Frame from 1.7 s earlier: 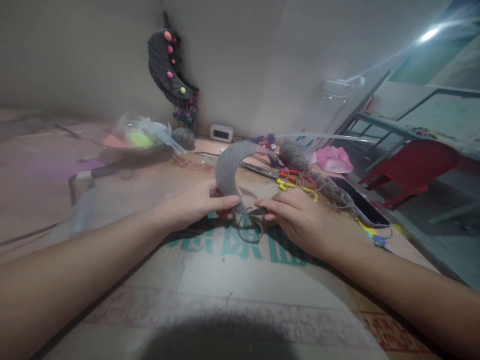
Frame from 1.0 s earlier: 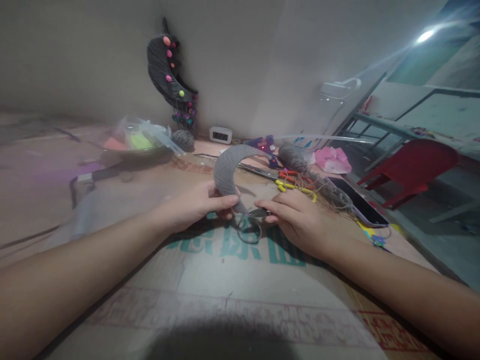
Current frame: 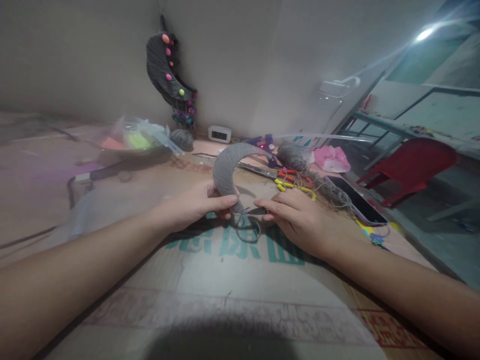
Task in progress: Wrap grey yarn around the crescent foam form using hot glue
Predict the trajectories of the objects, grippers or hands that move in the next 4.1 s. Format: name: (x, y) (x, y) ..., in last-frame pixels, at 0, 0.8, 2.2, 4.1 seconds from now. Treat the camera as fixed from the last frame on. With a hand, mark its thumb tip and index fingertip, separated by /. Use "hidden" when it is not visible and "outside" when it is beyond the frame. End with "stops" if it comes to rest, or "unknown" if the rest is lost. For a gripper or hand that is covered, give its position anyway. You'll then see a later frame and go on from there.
grey yarn-wrapped crescent form: (225, 167) (225, 166) (198, 180) (198, 160)
small pink thread snips: (258, 211) (259, 210) (257, 186) (257, 186)
left hand: (240, 202)/(237, 205) (240, 201)/(238, 204) (242, 199)/(236, 202) (229, 178)/(223, 192)
right hand: (267, 214)/(256, 206) (269, 216)/(256, 205) (240, 196)/(245, 188) (261, 147)/(264, 153)

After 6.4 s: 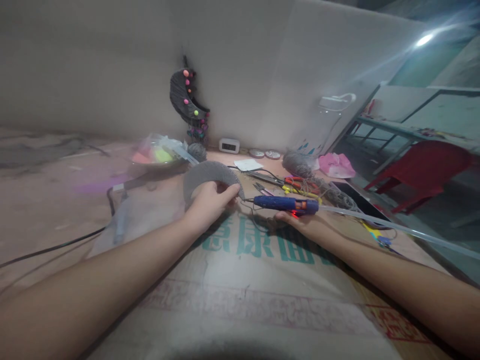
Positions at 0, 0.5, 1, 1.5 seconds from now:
blue hot glue gun: (289, 205) (289, 200) (299, 157) (266, 156)
right hand: (275, 211)/(279, 214) (276, 206)/(280, 210) (289, 164)/(284, 176) (264, 159)/(266, 163)

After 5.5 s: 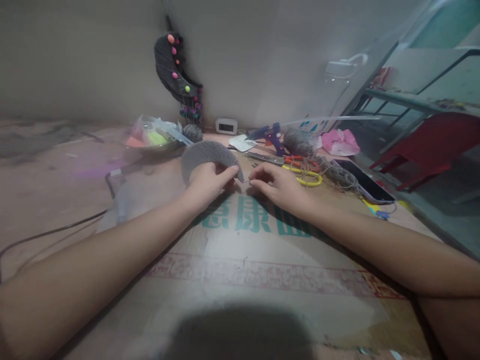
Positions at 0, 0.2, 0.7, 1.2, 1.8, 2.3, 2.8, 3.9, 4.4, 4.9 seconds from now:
grey yarn-wrapped crescent form: hidden hidden hidden (213, 153) (225, 154) (235, 154) (236, 161) (229, 152) (215, 151) (215, 152)
right hand: (251, 183)/(250, 179) (251, 180)/(251, 181) (252, 182)/(252, 183) (252, 181)/(250, 184) (247, 180)/(251, 187) (251, 171)/(257, 181) (250, 174)/(256, 183) (245, 179)/(250, 190) (247, 184)/(249, 186) (248, 184)/(249, 187)

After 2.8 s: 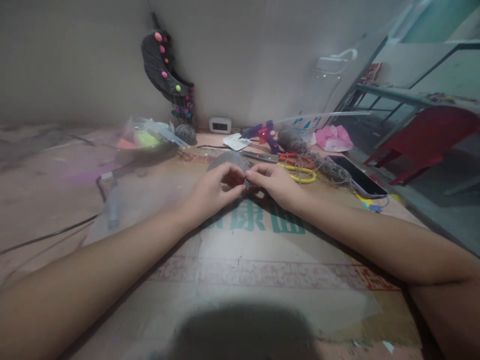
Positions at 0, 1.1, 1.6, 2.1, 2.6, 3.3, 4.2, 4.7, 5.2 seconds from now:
grey yarn-wrapped crescent form: (229, 160) (221, 151) (207, 150) (207, 151) (211, 151) (216, 152) (219, 161) (220, 159) (222, 158)
left hand: (246, 187)/(243, 182) (240, 170)/(230, 179) (233, 164)/(230, 175) (235, 165)/(231, 178) (235, 167)/(232, 177) (237, 167)/(232, 182) (238, 176)/(229, 193) (236, 175)/(228, 187) (240, 176)/(233, 186)
right hand: (243, 172)/(249, 182) (237, 178)/(243, 188) (241, 183)/(243, 185) (241, 183)/(243, 185) (244, 174)/(244, 178) (240, 177)/(244, 185) (241, 180)/(246, 188) (263, 155)/(259, 157) (261, 175)/(260, 175)

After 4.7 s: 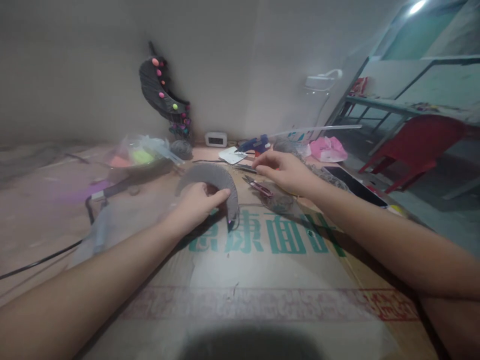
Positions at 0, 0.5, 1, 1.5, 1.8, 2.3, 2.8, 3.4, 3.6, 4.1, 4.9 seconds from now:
grey yarn-wrapped crescent form: (214, 175) (216, 175) (217, 174) (221, 175) (221, 176) stops
small pink thread snips: (259, 187) (254, 185) (262, 160) (252, 193) (250, 195) (249, 197) stops
left hand: (231, 191)/(223, 204) (235, 193)/(228, 203) (233, 189)/(229, 202) (234, 189)/(227, 208) (235, 191)/(229, 209) (235, 193)/(228, 211) stops
right hand: (257, 170)/(253, 171) (257, 189)/(256, 189) (270, 161)/(258, 160) (257, 195)/(247, 187) (258, 194)/(246, 190) (254, 197)/(245, 192) (252, 199)/(244, 194) (254, 200)/(244, 192) (254, 200)/(244, 193) (253, 201)/(244, 197) (254, 199)/(245, 193)

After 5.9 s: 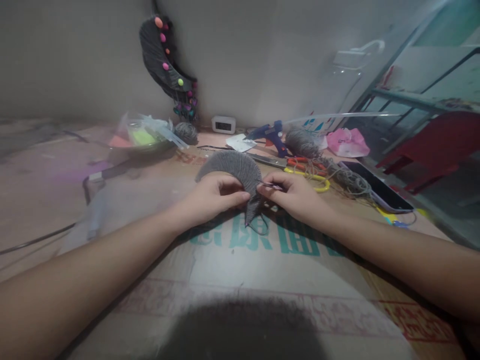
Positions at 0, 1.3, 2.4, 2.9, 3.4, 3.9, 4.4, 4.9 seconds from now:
small pink thread snips: (273, 186) (274, 184) (276, 183) (276, 181) (275, 181) (275, 184) (279, 175) (267, 181)
left hand: (251, 194)/(242, 205) (256, 194)/(243, 204) (252, 194)/(245, 200) (238, 189)/(237, 198) (254, 191)/(245, 201) (248, 192)/(243, 199) (245, 185)/(242, 183) (245, 181)/(238, 197)
right hand: (255, 190)/(262, 198) (258, 187)/(265, 194) (261, 186)/(266, 193) (261, 183)/(267, 190) (260, 184)/(267, 193) (261, 188)/(266, 193) (261, 179)/(267, 187) (256, 187)/(259, 191)

